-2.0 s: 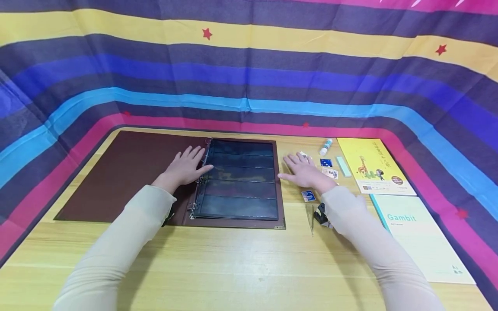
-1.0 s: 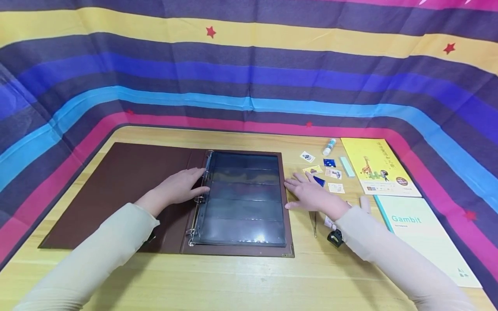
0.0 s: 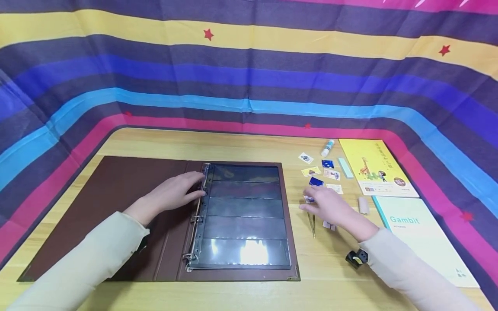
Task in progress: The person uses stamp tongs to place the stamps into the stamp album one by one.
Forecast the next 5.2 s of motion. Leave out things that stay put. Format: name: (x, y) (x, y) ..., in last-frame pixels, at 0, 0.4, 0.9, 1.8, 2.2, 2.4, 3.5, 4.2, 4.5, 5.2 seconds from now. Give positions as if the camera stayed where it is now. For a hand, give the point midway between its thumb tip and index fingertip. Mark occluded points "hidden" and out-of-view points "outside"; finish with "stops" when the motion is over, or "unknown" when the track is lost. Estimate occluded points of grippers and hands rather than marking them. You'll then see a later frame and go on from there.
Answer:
metal stamp tongs: (312, 223) (312, 222) (308, 207) (322, 166) (322, 165) (322, 166) (285, 152) (253, 156) (250, 159) (243, 165)
yellow stamp: (310, 171) (310, 171) (310, 171) (310, 171) (311, 171) (311, 172) (269, 159) (241, 162) (238, 164) (231, 172)
left hand: (201, 185) (214, 169) (217, 170) (216, 169) stops
right hand: (302, 205) (312, 222) (310, 214) (327, 164) (327, 165) (328, 165) (288, 151) (258, 158) (256, 161) (247, 165)

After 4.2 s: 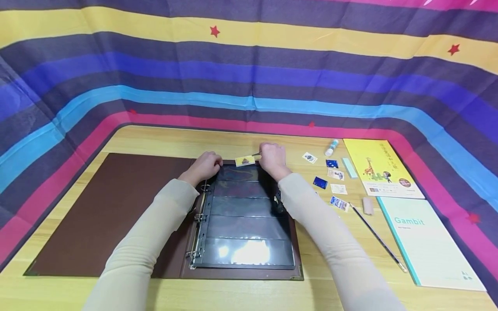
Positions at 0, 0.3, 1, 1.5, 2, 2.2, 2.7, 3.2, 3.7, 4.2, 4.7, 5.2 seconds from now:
metal stamp tongs: (258, 155) (254, 158) (248, 164) (250, 165) (250, 161) (249, 163) (249, 163) (251, 166) (266, 153) (317, 168) (335, 185) (323, 172)
yellow stamp: (245, 161) (242, 163) (235, 171) stops
right hand: (262, 157) (260, 160) (251, 164) (254, 164) (252, 160) (251, 160) (252, 160) (252, 163) (267, 153) (317, 168) (337, 186) (326, 173)

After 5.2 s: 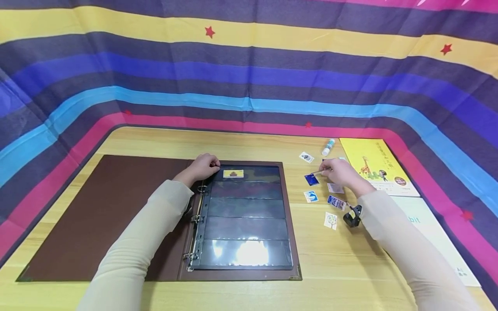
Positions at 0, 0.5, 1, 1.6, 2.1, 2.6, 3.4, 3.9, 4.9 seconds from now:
metal stamp tongs: (320, 172) (319, 171) (304, 157) (266, 152) (261, 160) (263, 164) (262, 162) (262, 162) (278, 153)
plain dark blue stamp: (311, 180) (312, 180) (291, 165) (254, 158) (251, 166) (253, 172) stops
right hand: (322, 173) (324, 172) (307, 157) (269, 152) (264, 159) (267, 164) (264, 160) (263, 160) (280, 153)

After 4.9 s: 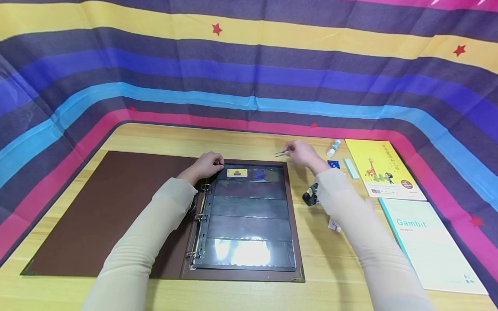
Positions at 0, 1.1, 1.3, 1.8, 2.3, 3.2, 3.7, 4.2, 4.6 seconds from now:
metal stamp tongs: (283, 153) (317, 166) (318, 160) (317, 164) (307, 153) (281, 157) (286, 165) stops
white stamp with dark picture: hidden (306, 166) (306, 166) (307, 170) (294, 159) (270, 164) (276, 172) stops
right hand: (285, 153) (317, 167) (321, 162) (322, 163) (312, 152) (285, 157) (293, 165) (288, 160) (287, 160)

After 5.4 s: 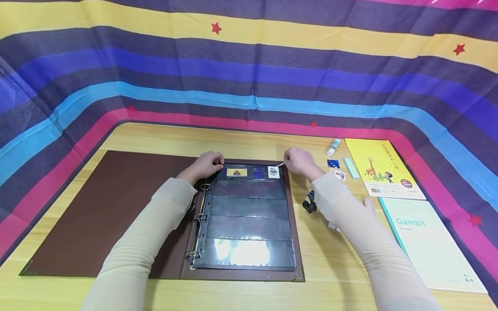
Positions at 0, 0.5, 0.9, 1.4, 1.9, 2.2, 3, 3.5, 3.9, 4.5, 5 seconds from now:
metal stamp tongs: (282, 164) (282, 162) (284, 164) (279, 158) (277, 161) (276, 161) (276, 164) (277, 163) (290, 158) (324, 188) (328, 192)
left hand: (220, 166) (220, 166) (221, 166) (221, 166) (221, 166) (221, 166) (221, 166) (221, 166) (221, 165) (220, 182) (218, 183)
right hand: (288, 163) (285, 161) (286, 161) (280, 157) (277, 160) (275, 161) (279, 161) (279, 161) (292, 160) (325, 189) (330, 194)

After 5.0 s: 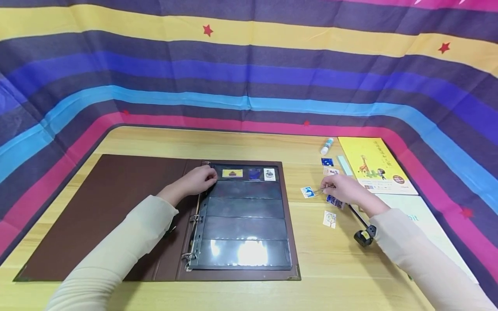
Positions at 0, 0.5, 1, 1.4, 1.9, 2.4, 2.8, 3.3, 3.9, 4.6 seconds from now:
metal stamp tongs: (322, 189) (318, 187) (319, 182) (318, 182) (301, 170) (246, 165) (238, 167) (237, 178) (237, 179) (265, 169)
white stamp with light blue figure: (308, 192) (305, 187) (306, 184) (308, 189) (289, 177) (236, 174) (227, 174) (226, 185) stops
right hand: (324, 191) (319, 189) (323, 184) (323, 183) (303, 170) (250, 165) (241, 167) (239, 178) (238, 178) (265, 172)

